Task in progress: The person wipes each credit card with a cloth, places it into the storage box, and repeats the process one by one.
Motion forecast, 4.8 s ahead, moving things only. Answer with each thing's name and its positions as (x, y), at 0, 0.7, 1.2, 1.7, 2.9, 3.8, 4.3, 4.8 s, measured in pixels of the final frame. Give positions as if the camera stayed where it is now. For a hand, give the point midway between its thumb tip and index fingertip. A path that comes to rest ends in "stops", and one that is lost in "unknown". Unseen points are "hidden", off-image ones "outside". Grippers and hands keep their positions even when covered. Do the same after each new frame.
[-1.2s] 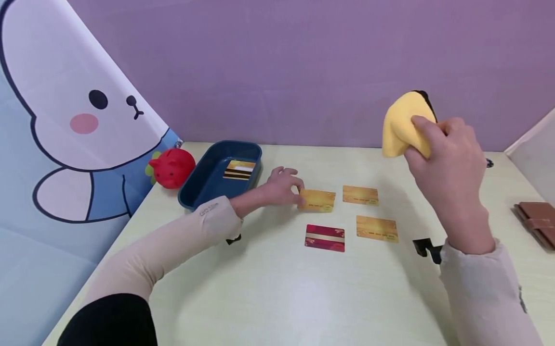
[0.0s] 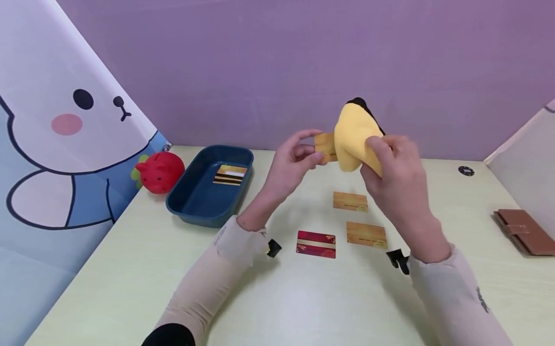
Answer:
yellow cloth: (356, 136) (346, 141) (377, 130) (356, 136) (390, 134) (386, 128) (353, 141) (352, 144)
gold credit card: (327, 147) (321, 149) (327, 137) (323, 142) (322, 134) (320, 136) (322, 146) (324, 151)
left hand: (321, 143) (320, 143) (306, 133) (313, 139) (303, 132) (306, 141) (315, 143) (323, 148)
right hand: (369, 152) (348, 160) (382, 144) (362, 151) (393, 145) (393, 142) (359, 155) (355, 159)

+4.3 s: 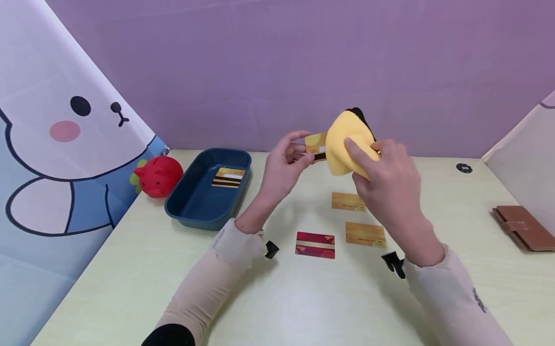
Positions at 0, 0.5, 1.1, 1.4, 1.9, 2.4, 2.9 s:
yellow cloth: (349, 141) (348, 145) (380, 132) (356, 140) (345, 147) (360, 144) (382, 137)
gold credit card: (318, 147) (321, 151) (324, 142) (324, 150) (319, 154) (327, 151) (289, 137)
left hand: (311, 144) (319, 149) (305, 140) (311, 146) (319, 151) (314, 147) (271, 126)
right hand: (355, 155) (351, 159) (384, 144) (363, 153) (347, 160) (363, 154) (388, 146)

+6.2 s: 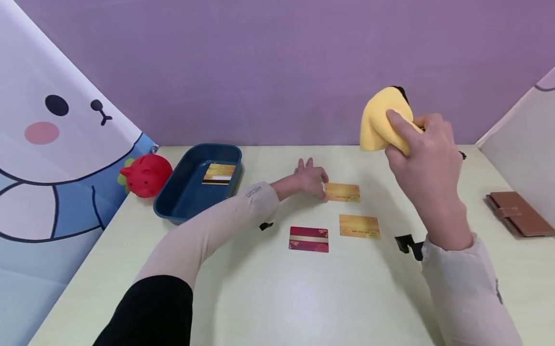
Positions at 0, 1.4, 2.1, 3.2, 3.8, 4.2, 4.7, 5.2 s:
yellow cloth: (384, 117) (386, 118) (385, 114) (338, 127) (338, 129) (362, 123) (351, 122) (341, 130)
gold credit card: (343, 192) (347, 191) (314, 131) (310, 137) (310, 138) (318, 132) (316, 131) (313, 139)
left hand: (326, 191) (332, 191) (302, 138) (309, 131) (305, 131) (299, 126) (301, 128) (311, 135)
right hand: (394, 128) (395, 128) (396, 127) (343, 143) (345, 145) (372, 132) (363, 134) (345, 145)

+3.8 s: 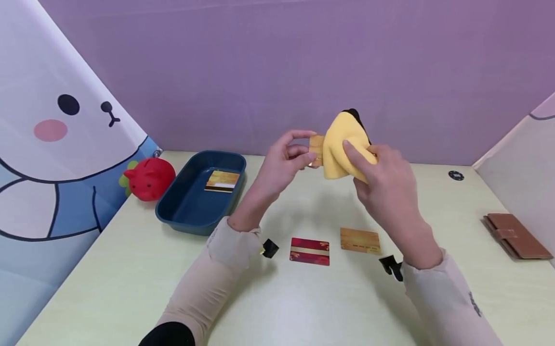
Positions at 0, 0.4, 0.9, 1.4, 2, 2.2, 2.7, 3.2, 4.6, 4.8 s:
yellow cloth: (346, 144) (369, 139) (359, 139) (349, 145) (376, 140) (380, 138) (381, 137) (379, 136) (378, 139) (373, 137)
gold credit card: (318, 151) (326, 146) (324, 145) (320, 153) (330, 145) (324, 138) (324, 140) (316, 139) (325, 144) (323, 144)
left hand: (314, 144) (308, 139) (309, 141) (319, 148) (309, 137) (307, 137) (307, 141) (301, 137) stops
right hand: (351, 160) (379, 149) (370, 150) (352, 160) (383, 150) (391, 148) (392, 148) (390, 148) (388, 149) (383, 149)

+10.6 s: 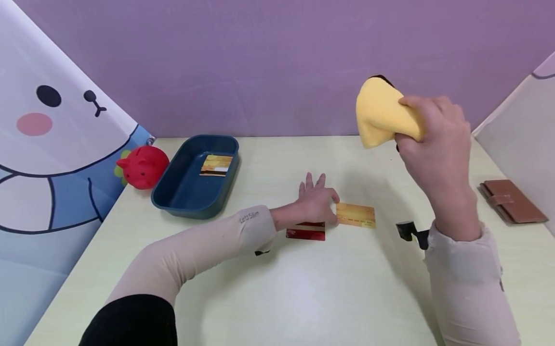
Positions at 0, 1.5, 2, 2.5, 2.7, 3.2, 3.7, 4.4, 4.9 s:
yellow cloth: (383, 111) (368, 115) (338, 127) (336, 127) (336, 127) (332, 129) (334, 126) (371, 114) (340, 116)
gold credit card: (356, 215) (332, 149) (313, 143) (311, 143) (312, 142) (308, 141) (308, 139) (299, 120) (307, 127)
left hand: (337, 214) (315, 150) (307, 139) (306, 135) (307, 135) (304, 135) (303, 133) (277, 117) (291, 123)
right hand: (403, 116) (387, 119) (353, 132) (350, 133) (350, 133) (339, 142) (339, 136) (391, 119) (356, 120)

